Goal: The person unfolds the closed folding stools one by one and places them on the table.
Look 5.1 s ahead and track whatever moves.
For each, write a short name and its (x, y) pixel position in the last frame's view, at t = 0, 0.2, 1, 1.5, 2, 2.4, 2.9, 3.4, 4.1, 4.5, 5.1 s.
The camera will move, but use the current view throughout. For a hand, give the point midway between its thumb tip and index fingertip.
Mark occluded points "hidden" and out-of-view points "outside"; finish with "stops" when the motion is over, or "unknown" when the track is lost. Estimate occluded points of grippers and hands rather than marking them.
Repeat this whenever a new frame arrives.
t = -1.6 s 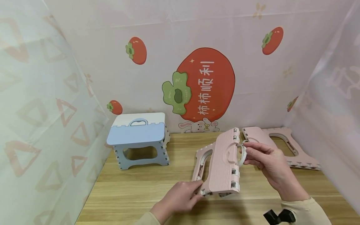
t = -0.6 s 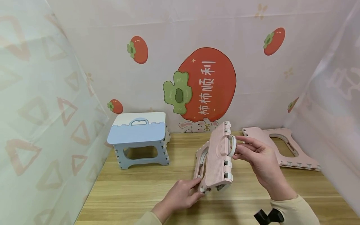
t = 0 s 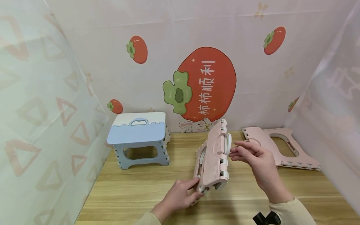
pink and white folding stool: (213, 159) (211, 159) (206, 156) (203, 156) (201, 156) stops
left hand: (201, 187) (200, 187) (199, 185) (199, 184) (199, 184) (199, 184) (199, 185) (198, 185) (197, 185) (194, 184) (193, 185)
right hand: (235, 147) (231, 152) (217, 167) (209, 174) (203, 178) (200, 178) (197, 181) (196, 180) (196, 181) (196, 181) (199, 182)

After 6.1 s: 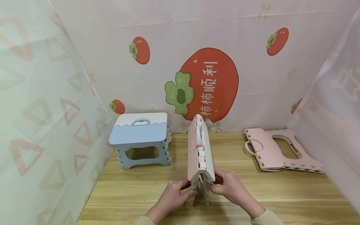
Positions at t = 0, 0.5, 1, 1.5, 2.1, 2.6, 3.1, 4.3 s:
right hand: (203, 181) (204, 182) (205, 182) (206, 182) (207, 183) (208, 182) (209, 182) (212, 182)

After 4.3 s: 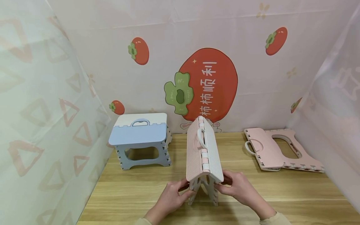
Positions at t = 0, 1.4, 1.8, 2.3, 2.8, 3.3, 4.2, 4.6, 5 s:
right hand: (212, 182) (214, 183) (214, 183) (216, 184) (217, 184) (218, 184) (220, 183) stops

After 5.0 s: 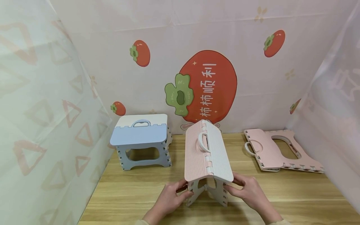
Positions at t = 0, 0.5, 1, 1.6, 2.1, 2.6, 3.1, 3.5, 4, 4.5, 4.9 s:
left hand: (190, 187) (190, 186) (189, 187) (189, 187) (189, 187) (189, 187) (189, 187) (189, 187) (177, 174) (182, 157) (194, 153)
right hand: (222, 181) (223, 182) (224, 182) (224, 182) (225, 182) (225, 182) (225, 182) (227, 182) (237, 167) (231, 157) (223, 155)

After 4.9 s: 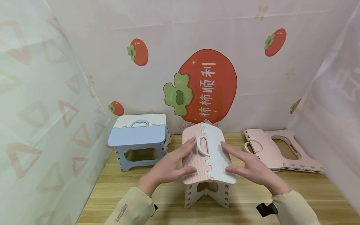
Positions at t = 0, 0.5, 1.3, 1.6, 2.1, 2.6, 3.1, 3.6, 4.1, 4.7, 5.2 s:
left hand: (194, 156) (196, 157) (195, 160) (196, 161) (196, 162) (196, 163) (197, 164) (197, 163) (199, 165) (219, 190) (218, 190)
right hand: (223, 157) (216, 159) (217, 160) (216, 161) (216, 161) (216, 162) (216, 162) (216, 162) (217, 156) (215, 142) (216, 143)

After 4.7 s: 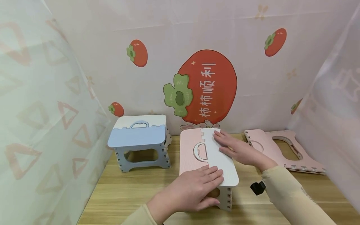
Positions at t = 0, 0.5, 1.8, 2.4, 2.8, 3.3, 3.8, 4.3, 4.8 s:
pink and white folding stool: (207, 166) (207, 165) (208, 159) (210, 156) (210, 155) (209, 152) (206, 149) (205, 147) (202, 145)
left hand: (219, 191) (218, 191) (204, 174) (199, 167) (196, 163) (191, 160) (184, 156) (182, 153) (179, 150)
right hand: (215, 143) (215, 144) (227, 148) (228, 151) (227, 152) (226, 152) (225, 153) (223, 151) (219, 147)

